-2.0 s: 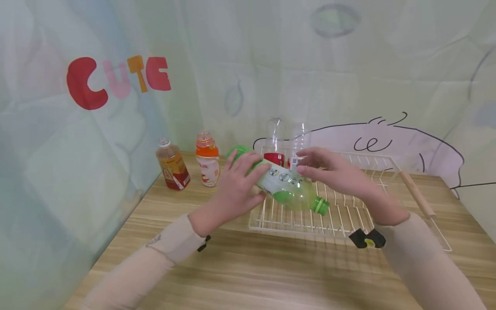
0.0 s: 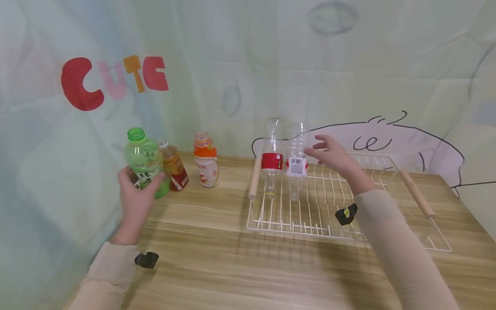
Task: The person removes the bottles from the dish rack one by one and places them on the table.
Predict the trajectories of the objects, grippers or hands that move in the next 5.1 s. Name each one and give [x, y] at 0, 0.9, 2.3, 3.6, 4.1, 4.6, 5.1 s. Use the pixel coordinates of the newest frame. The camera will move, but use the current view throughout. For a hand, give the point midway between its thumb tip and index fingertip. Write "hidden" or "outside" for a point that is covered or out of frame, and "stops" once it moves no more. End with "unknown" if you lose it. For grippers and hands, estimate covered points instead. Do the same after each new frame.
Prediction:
green tea bottle: [146, 165] [141, 179] stops
clear water bottle with white and red label: [297, 161] [297, 161] [297, 162] [310, 144] [309, 143] [300, 154] [291, 166]
left hand: [142, 168] [134, 180] [133, 181] [113, 159] [148, 150] [206, 155] [243, 163]
right hand: [300, 143] [295, 152] [292, 157] [302, 140] [302, 138] [291, 148] [285, 160]

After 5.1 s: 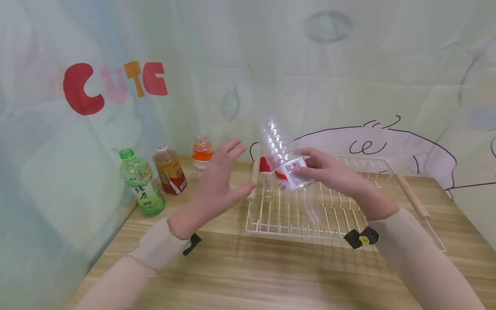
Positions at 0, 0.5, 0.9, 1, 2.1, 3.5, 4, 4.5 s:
clear water bottle with white and red label: [289, 168] [287, 186] [286, 196] [286, 197] [283, 203] [225, 176] [193, 165] [181, 168]
left hand: [242, 165] [260, 178] [264, 187] [265, 189] [263, 196] [213, 180] [184, 175] [174, 178]
right hand: [283, 162] [278, 177] [276, 188] [275, 189] [273, 192] [281, 157] [280, 151] [278, 149]

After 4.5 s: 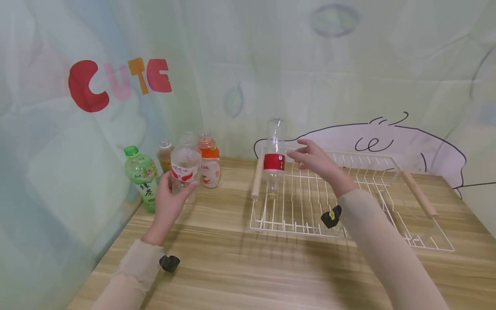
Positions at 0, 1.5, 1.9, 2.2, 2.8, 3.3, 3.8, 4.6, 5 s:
clear cola bottle with red label: [274, 159] [273, 159] [273, 159] [273, 159] [284, 150] [286, 146] [283, 160] [286, 190] [286, 203]
left hand: [179, 176] [175, 181] [175, 181] [175, 179] [167, 170] [176, 160] [224, 172] [262, 195] [268, 202]
right hand: [283, 147] [270, 156] [270, 157] [269, 157] [279, 148] [282, 144] [280, 157] [282, 184] [282, 195]

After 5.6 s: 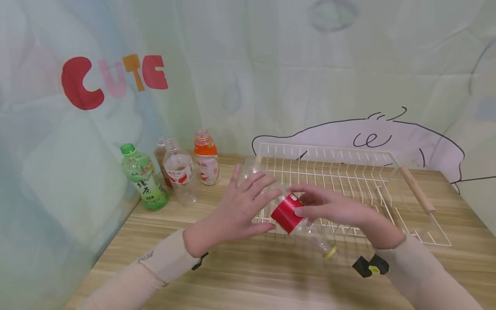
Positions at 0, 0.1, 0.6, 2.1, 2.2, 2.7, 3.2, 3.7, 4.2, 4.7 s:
clear cola bottle with red label: [285, 210] [285, 212] [283, 218] [243, 158] [237, 155] [224, 150] [217, 153] [216, 163] stops
left hand: [269, 207] [270, 208] [271, 212] [234, 162] [229, 159] [215, 157] [210, 160] [209, 167] stops
right hand: [282, 200] [282, 202] [282, 206] [332, 172] [337, 175] [347, 198] [352, 212] [351, 219] [345, 229] [344, 232]

